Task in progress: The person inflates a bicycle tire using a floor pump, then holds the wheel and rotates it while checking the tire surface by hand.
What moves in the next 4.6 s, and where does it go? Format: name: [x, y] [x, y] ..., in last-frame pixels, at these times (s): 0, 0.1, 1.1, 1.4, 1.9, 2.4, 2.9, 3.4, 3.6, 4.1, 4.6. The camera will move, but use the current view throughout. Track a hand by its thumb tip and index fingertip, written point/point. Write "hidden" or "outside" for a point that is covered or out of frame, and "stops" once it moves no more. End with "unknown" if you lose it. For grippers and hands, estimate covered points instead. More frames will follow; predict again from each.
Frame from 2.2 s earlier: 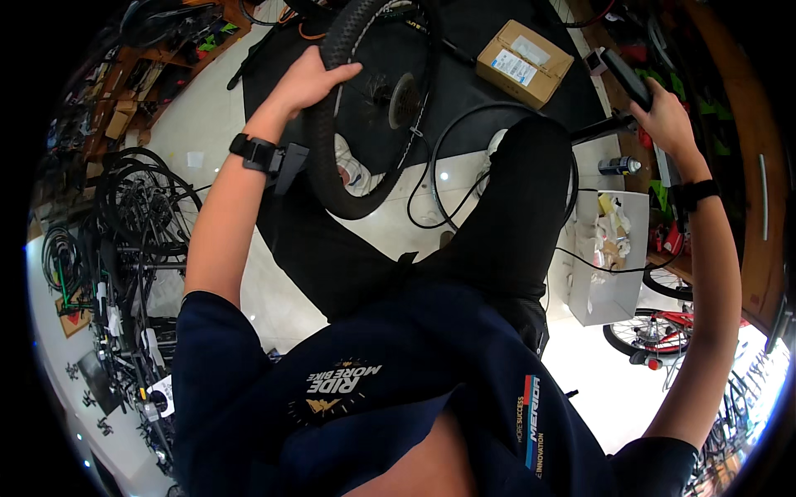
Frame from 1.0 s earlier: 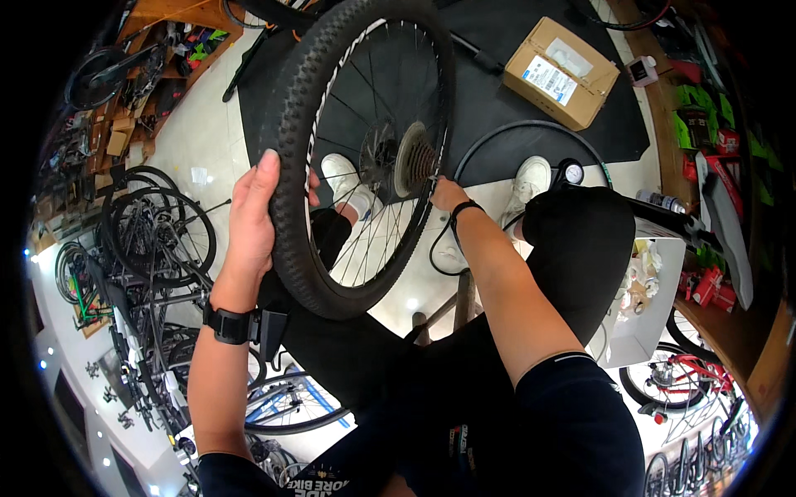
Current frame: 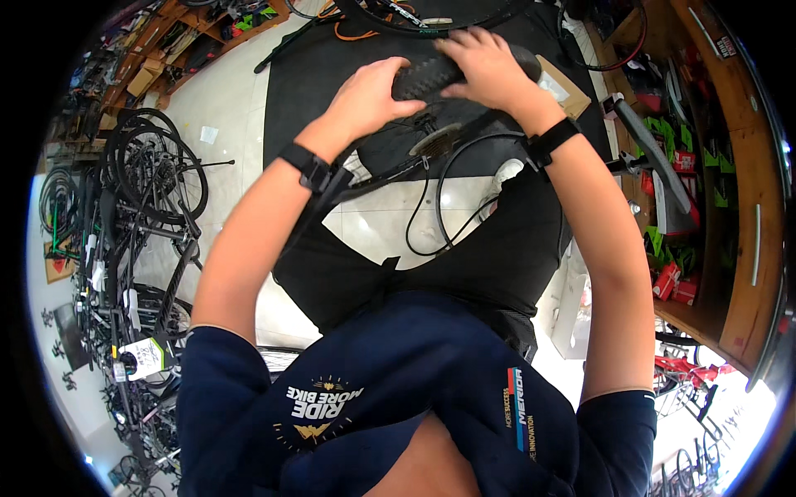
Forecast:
bicycle rear wheel with knobby tire: [429, 122] [428, 119] [425, 111] [428, 95] [452, 51] [451, 52] [435, 76] [443, 117] [418, 114] [340, 68] [363, 123]
black pump hose with valve head: [414, 242] [414, 242] [414, 242] [414, 242] [415, 224] [414, 219] [425, 200] [408, 232] stops
left hand: [420, 106]/[406, 61] [394, 122]/[376, 64] [378, 116]/[354, 84] [401, 92]/[377, 67] [403, 71]/[386, 46] [398, 71]/[382, 47] [389, 73]/[376, 44] [375, 127]/[365, 74] [322, 164]/[306, 118] [236, 92]/[229, 66] [327, 112]/[316, 78]
right hand: [448, 85]/[445, 43] [449, 95]/[449, 55] [461, 89]/[473, 65] [432, 199]/[440, 194] [440, 173]/[436, 164] [428, 166]/[431, 167] [470, 120]/[471, 130] [461, 92]/[475, 45] [454, 89]/[466, 47] [451, 8]/outside [471, 121]/[496, 91]

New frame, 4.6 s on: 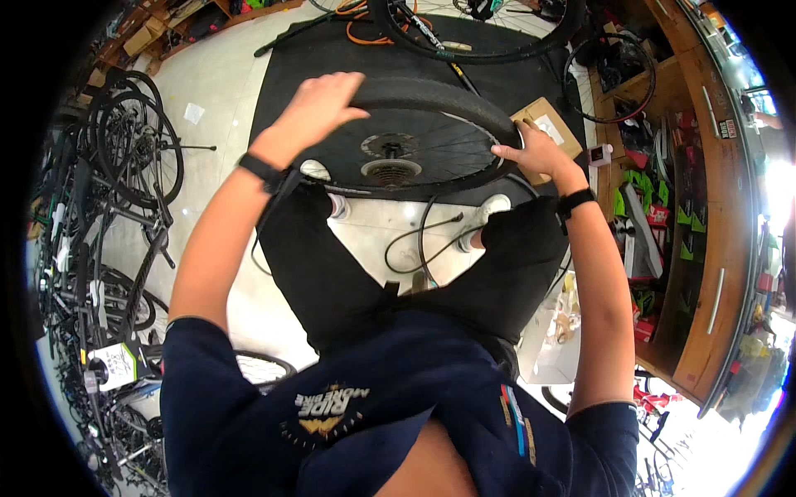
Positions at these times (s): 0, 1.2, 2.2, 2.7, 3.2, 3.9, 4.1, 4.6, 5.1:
bicycle rear wheel with knobby tire: [396, 140] [382, 120] [448, 111] [451, 117] [460, 133] [380, 127] [391, 139] [410, 151] [356, 113]
left hand: [365, 121]/[362, 81] [335, 116]/[332, 74] [334, 98]/[319, 64] [394, 113]/[392, 73] [335, 157]/[342, 90] [296, 134]/[286, 97] [336, 122]/[332, 85] [321, 171]/[315, 133] [284, 103]/[272, 58]
right hand: [497, 161]/[521, 136] [455, 126]/[492, 88] [491, 88]/[501, 47] [487, 130]/[529, 94] [493, 125]/[519, 91] [469, 118]/[490, 83] [501, 134]/[518, 90] [438, 133]/[432, 96] [455, 98]/[485, 44]

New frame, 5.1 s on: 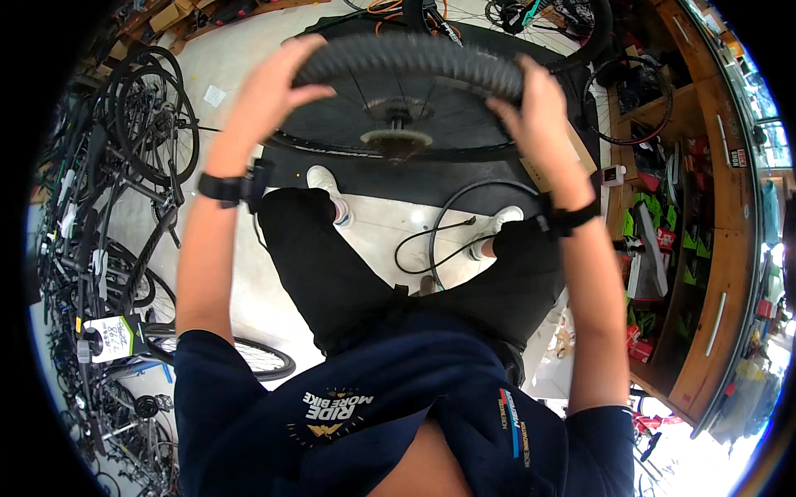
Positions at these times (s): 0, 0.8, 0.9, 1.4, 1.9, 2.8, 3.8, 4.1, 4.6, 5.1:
bicycle rear wheel with knobby tire: [398, 106] [460, 131] [456, 135] [409, 82] [387, 156] [433, 92] [463, 139] [461, 126] [455, 149] [454, 145]
left hand: [329, 87]/[323, 42] [364, 142]/[356, 99] [369, 134]/[363, 100] [332, 40]/outside [417, 129]/[436, 96] [312, 87]/[309, 44] [391, 135]/[389, 101] [352, 166]/[335, 129] [417, 160]/[409, 119] [431, 142]/[417, 109]
right hand: [490, 104]/[523, 57] [520, 129]/[544, 91] [517, 128]/[538, 90] [546, 79]/[570, 41] [481, 154]/[504, 106] [550, 68]/[579, 36] [528, 130]/[543, 97] [485, 105]/[499, 62] [472, 126]/[451, 92] [529, 169]/[528, 158]

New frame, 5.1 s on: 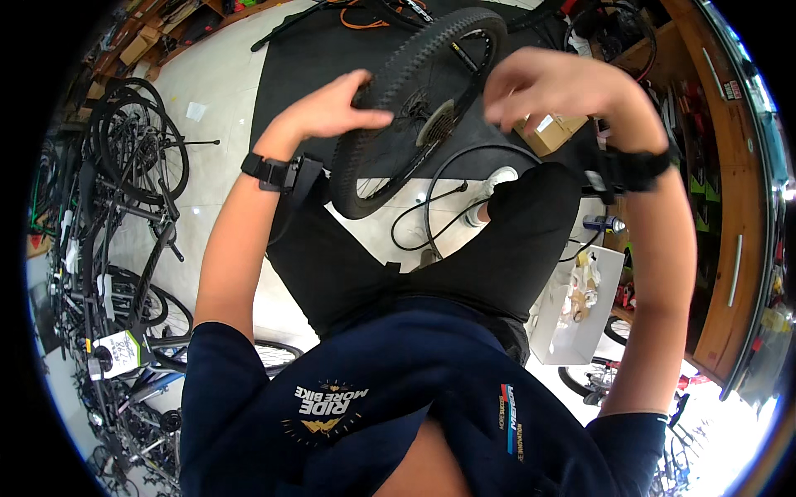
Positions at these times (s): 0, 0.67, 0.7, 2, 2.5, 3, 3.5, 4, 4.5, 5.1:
bicycle rear wheel with knobby tire: [417, 112] [465, 58] [463, 58] [443, 60] [442, 57] [438, 59] [439, 56] [454, 60] [463, 93] [450, 94]
black floor pump with gauge: [603, 189] [603, 189] [603, 189] [603, 189] [603, 189] [603, 189] [603, 189] [603, 189] [620, 190] [662, 206]
black pump hose with valve head: [396, 236] [406, 214] [404, 218] [407, 206] stops
left hand: [389, 112]/[374, 82] [417, 43]/[421, 57] [414, 43]/[417, 56] [385, 24]/[388, 51] [387, 23]/[386, 56] [381, 28]/[381, 59] [381, 28]/[383, 57] [400, 16]/[403, 38] [458, 42]/[430, 20] [430, 58]/[403, 30]
right hand: [490, 119]/[495, 110] [451, 174]/[456, 176] [451, 176]/[456, 177] [444, 140]/[447, 141] [438, 137]/[443, 143] [438, 133]/[442, 142] [441, 135]/[448, 140] [465, 124]/[468, 125] [652, 204]/[666, 194] [771, 213]/[779, 181]

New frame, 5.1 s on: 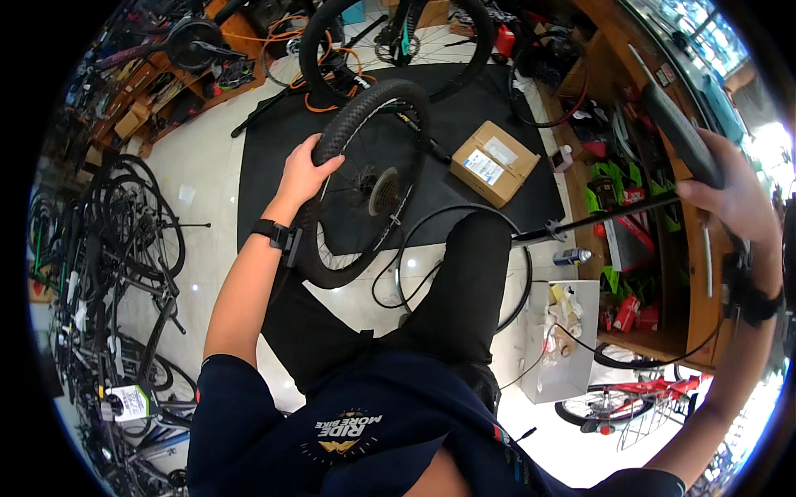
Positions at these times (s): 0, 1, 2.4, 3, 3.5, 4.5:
bicycle rear wheel with knobby tire: [364, 183] [406, 171] [400, 118] [425, 99] [417, 103] [417, 109]
black floor pump with gauge: [572, 226] [537, 226] [597, 141] [562, 179] [546, 187] [543, 203]
left hand: [342, 157]/[322, 136] [356, 143]/[341, 128] [351, 113]/[341, 92] [371, 102]/[356, 86] [364, 107]/[352, 95] [362, 112]/[351, 96]
right hand: [680, 181]/[693, 138] [579, 205]/[591, 187] [696, 89]/[703, 87] [615, 154]/[622, 143] [590, 168]/[609, 164] [577, 184]/[590, 172]

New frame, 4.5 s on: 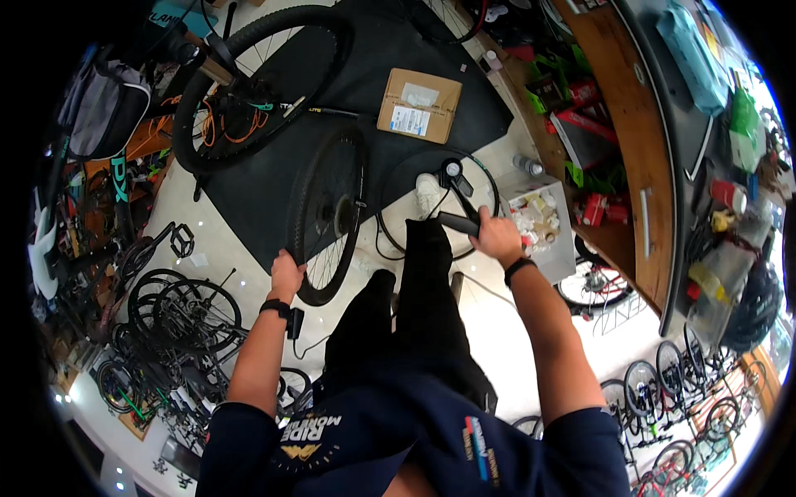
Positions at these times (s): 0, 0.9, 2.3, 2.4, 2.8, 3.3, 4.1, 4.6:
black floor pump with gauge: [464, 204] [456, 205] [463, 196] [461, 201] [476, 242] [461, 200] stops
right hand: [473, 234]/[484, 213] [473, 239]/[482, 215] [472, 234]/[488, 213] [469, 233]/[483, 213] [512, 308]/[533, 275] [472, 239]/[481, 214] [473, 237]/[484, 213] [479, 244]/[496, 224]

